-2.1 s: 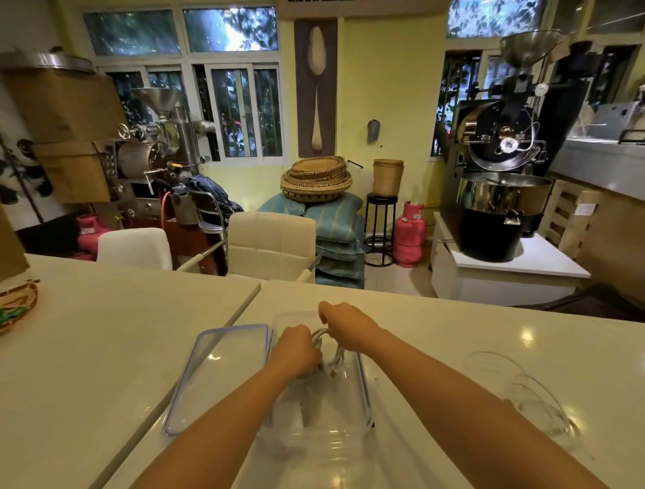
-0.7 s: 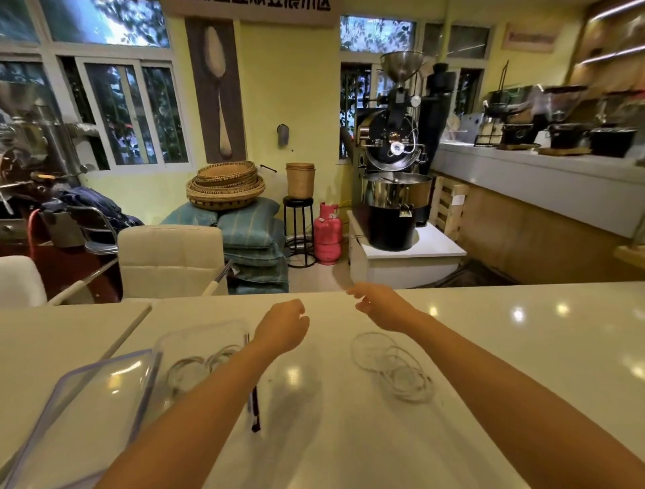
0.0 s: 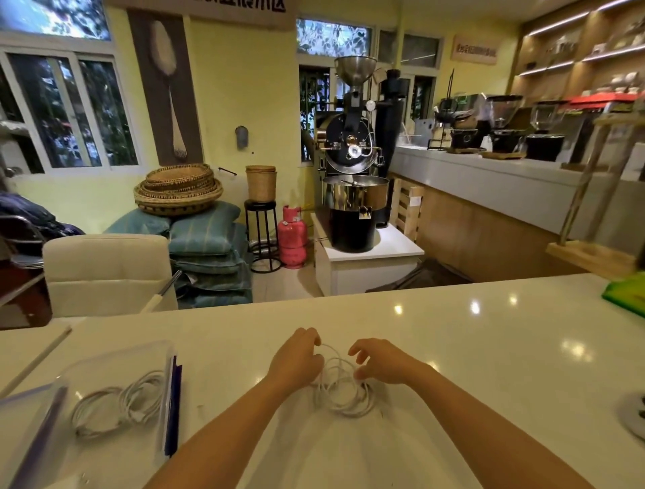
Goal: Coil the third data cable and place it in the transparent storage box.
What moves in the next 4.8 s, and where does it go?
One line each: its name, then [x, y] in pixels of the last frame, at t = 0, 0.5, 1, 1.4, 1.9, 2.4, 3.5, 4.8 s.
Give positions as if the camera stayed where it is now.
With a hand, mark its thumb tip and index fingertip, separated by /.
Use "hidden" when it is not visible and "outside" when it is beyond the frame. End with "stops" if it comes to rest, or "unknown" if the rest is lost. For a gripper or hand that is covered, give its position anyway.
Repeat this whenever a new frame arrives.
white data cable: [343, 385] [335, 360] [372, 318] [393, 280] [342, 310] [236, 327] [332, 275] [346, 265]
left hand: [316, 353]/[316, 337] [320, 338]/[318, 343] [288, 273]/[284, 282] [248, 293]/[241, 306] [275, 239]/[292, 240] [301, 254]/[305, 233] [277, 243]/[281, 270] [272, 247]/[279, 276]
right hand: [351, 373]/[347, 352] [353, 331]/[352, 339] [375, 256]/[371, 266] [436, 242]/[428, 245] [371, 288]/[368, 290] [263, 283]/[256, 263] [275, 201]/[284, 204] [278, 225]/[285, 229]

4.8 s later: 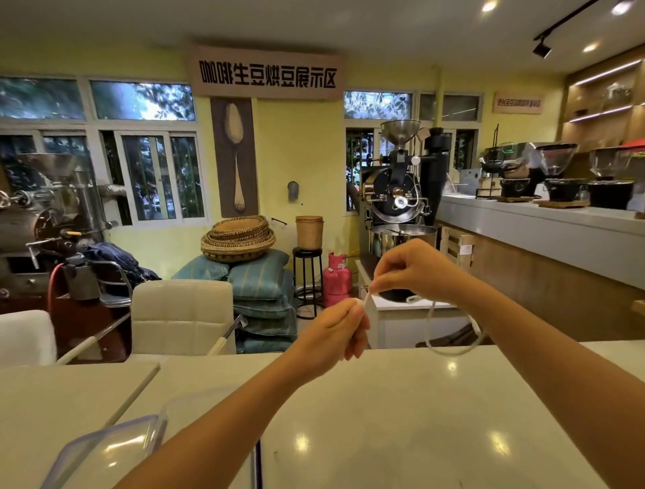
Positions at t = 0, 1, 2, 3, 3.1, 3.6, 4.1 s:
white data cable: [428, 323] [334, 325] [386, 319] [360, 314] [358, 315] [362, 316] [336, 309]
left hand: [359, 303]/[367, 330] [340, 261]/[345, 283] [360, 313]/[362, 342] [339, 261]/[347, 289] [334, 261]/[345, 289] [361, 253]/[371, 282] [336, 271]/[336, 289]
right hand: [363, 285]/[370, 288] [320, 351]/[310, 350] [384, 291]/[380, 287] [383, 276]/[356, 278] [403, 252]/[373, 259] [347, 292]/[345, 305] [335, 319]/[333, 330]

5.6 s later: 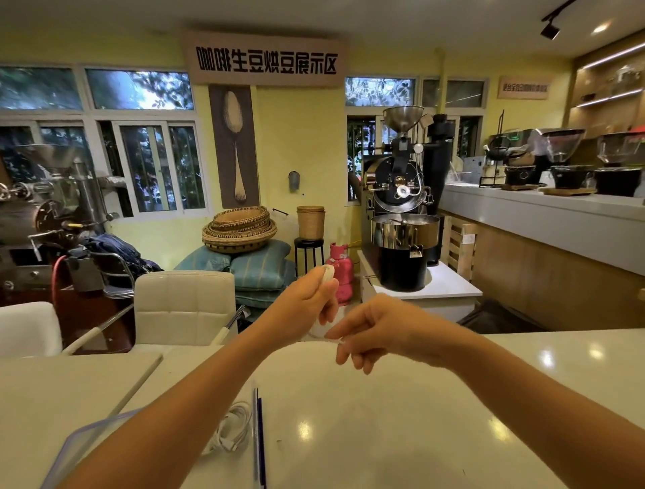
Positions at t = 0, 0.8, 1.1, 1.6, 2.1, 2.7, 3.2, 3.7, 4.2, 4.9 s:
white data cable: [324, 302] [342, 311] [345, 308] [343, 309] [341, 315] [336, 301] [334, 304] [326, 325] [287, 347] [219, 405]
left hand: [337, 276]/[336, 299] [343, 285]/[356, 301] [348, 280]/[356, 296] [344, 283]/[354, 292] [343, 286]/[361, 294] [329, 268]/[343, 269] [326, 271]/[337, 272] [327, 294]/[337, 298] [290, 318]/[290, 331] [218, 390]/[214, 392]
right hand: [335, 345]/[318, 340] [355, 276]/[357, 282] [352, 270]/[350, 278] [361, 269]/[356, 279] [367, 273]/[363, 278] [345, 279]/[317, 289] [330, 306]/[317, 304] [327, 311]/[325, 323] [292, 331]/[293, 336] [225, 374]/[234, 368]

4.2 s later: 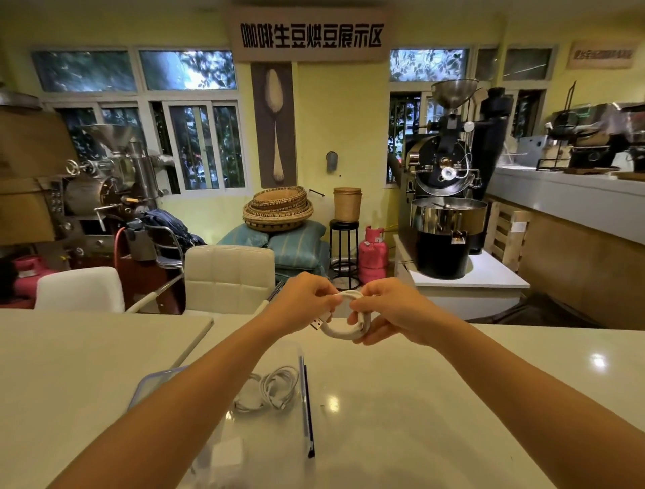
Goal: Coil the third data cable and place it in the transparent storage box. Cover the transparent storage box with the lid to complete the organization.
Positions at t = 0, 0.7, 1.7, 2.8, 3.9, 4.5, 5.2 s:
white data cable: [345, 316] [278, 364] [274, 430] [286, 439] stops
clear lid with blue rim: [153, 389] [153, 389] [153, 389] [153, 389] [138, 426] [153, 359] [253, 400]
left hand: [344, 290]/[342, 303] [273, 352]/[268, 354] [266, 434]/[258, 436] [185, 356]/[186, 360] [114, 432]/[118, 429] [131, 349]/[127, 360] [216, 391]/[218, 394]
right hand: [346, 302]/[347, 307] [279, 338]/[286, 334] [279, 411]/[279, 400] [213, 361]/[213, 347] [194, 404]/[207, 397] [217, 343]/[213, 332] [293, 384]/[297, 369]

